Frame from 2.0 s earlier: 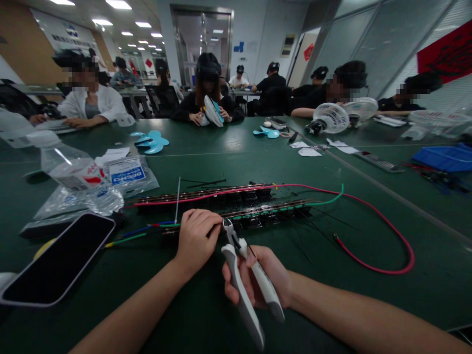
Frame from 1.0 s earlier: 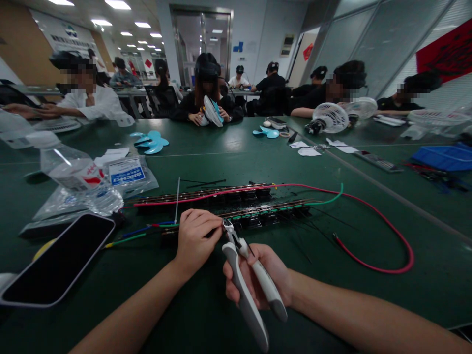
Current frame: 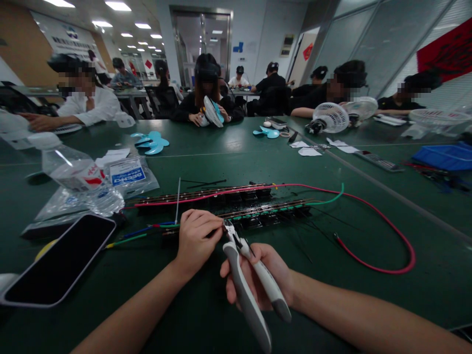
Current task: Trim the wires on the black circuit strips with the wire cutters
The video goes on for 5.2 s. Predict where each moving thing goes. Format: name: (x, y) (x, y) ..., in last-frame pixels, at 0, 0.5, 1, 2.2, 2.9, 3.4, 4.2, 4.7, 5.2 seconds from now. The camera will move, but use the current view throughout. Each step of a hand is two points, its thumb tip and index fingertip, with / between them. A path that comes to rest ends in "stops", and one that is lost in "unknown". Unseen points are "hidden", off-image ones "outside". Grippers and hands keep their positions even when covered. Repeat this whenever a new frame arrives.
white and gray wire cutters: (246, 267) (243, 267) (244, 267) (247, 267) (241, 267) (237, 269) (245, 257) (233, 256) (231, 257)
left hand: (222, 224)/(226, 226) (222, 225)/(226, 226) (222, 223)/(226, 226) (221, 223)/(226, 226) (221, 222)/(225, 224) (220, 220)/(224, 221) (252, 264)/(252, 267) (234, 252)/(230, 254) (236, 246)/(234, 250)
right hand: (252, 257)/(219, 271) (249, 256)/(220, 273) (248, 257)/(227, 274) (247, 259)/(235, 278) (247, 259)/(215, 275) (244, 270)/(219, 279) (240, 273)/(242, 261) (238, 252)/(243, 255) (236, 252)/(241, 258)

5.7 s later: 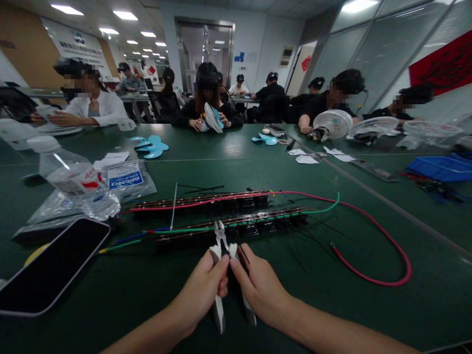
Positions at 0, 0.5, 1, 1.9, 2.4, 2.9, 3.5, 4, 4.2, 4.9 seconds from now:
white and gray wire cutters: (227, 265) (227, 264) (226, 264) (223, 264) (231, 257) (247, 250) (221, 267) (219, 264) (219, 261) (224, 257)
left hand: (231, 254)/(231, 259) (231, 253)/(233, 258) (232, 251)/(233, 256) (226, 256)/(224, 258) (208, 238)/(217, 272) (225, 250)/(234, 250) (233, 250)/(242, 251) (234, 255)/(235, 262) (234, 254)/(235, 259) (238, 263)/(242, 250)
right hand: (231, 258)/(233, 263) (232, 259)/(229, 261) (230, 262)/(228, 261) (226, 262)/(226, 262) (230, 247)/(233, 252) (240, 238)/(236, 245) (236, 239)/(240, 255) (240, 238)/(247, 257) (240, 239)/(247, 259) (243, 245)/(251, 261)

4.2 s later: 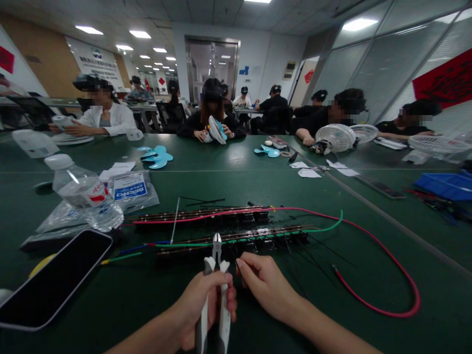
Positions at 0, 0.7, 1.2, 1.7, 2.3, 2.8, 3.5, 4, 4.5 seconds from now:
left hand: (231, 274)/(232, 279) (234, 285)/(238, 271) (222, 306)/(235, 275) (215, 315)/(239, 280) (216, 319)/(241, 283) (214, 327)/(242, 292) (221, 321)/(242, 290) (226, 316)/(241, 288) (234, 291)/(238, 284)
right hand: (237, 259)/(243, 280) (240, 265)/(248, 283) (233, 305)/(230, 284) (243, 302)/(234, 286) (237, 299)/(236, 290) (240, 304)/(240, 295) (237, 303)/(235, 294) (235, 302)/(234, 293) (232, 302)/(234, 294)

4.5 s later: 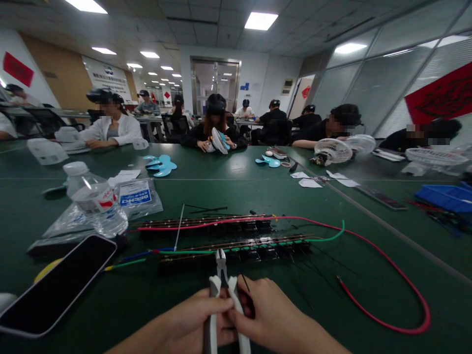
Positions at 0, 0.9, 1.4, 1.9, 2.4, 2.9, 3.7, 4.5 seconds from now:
left hand: (238, 300)/(242, 293) (234, 287)/(236, 295) (234, 291)/(239, 294) (228, 326)/(242, 295) (233, 318)/(242, 294) (233, 314)/(240, 292) (235, 330)/(243, 296) (239, 300)/(241, 299)
right hand: (236, 312)/(238, 304) (229, 314)/(236, 305) (229, 307)/(237, 307) (248, 273)/(236, 252) (246, 276)/(234, 247) stops

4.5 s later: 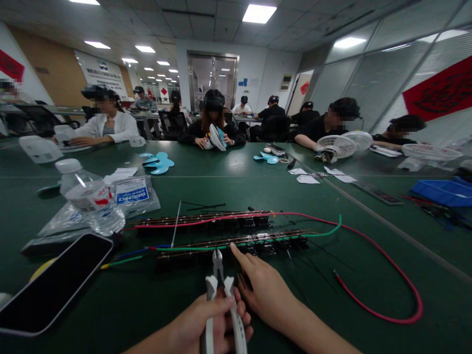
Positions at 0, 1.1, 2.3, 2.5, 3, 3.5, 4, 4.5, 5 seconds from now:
left hand: (237, 295)/(239, 294) (238, 288)/(235, 294) (233, 286)/(231, 290) (234, 305)/(237, 289) (236, 338)/(241, 301) (234, 330)/(242, 292) (230, 338)/(245, 291) stops

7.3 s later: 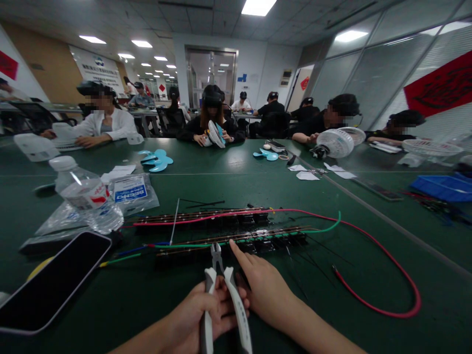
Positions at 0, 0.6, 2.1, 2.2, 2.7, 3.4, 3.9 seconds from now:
left hand: (221, 322)/(231, 284) (221, 322)/(231, 284) (228, 306)/(232, 280) (230, 299)/(234, 280) (230, 286)/(234, 282) (231, 275)/(232, 283) (232, 274)/(230, 282)

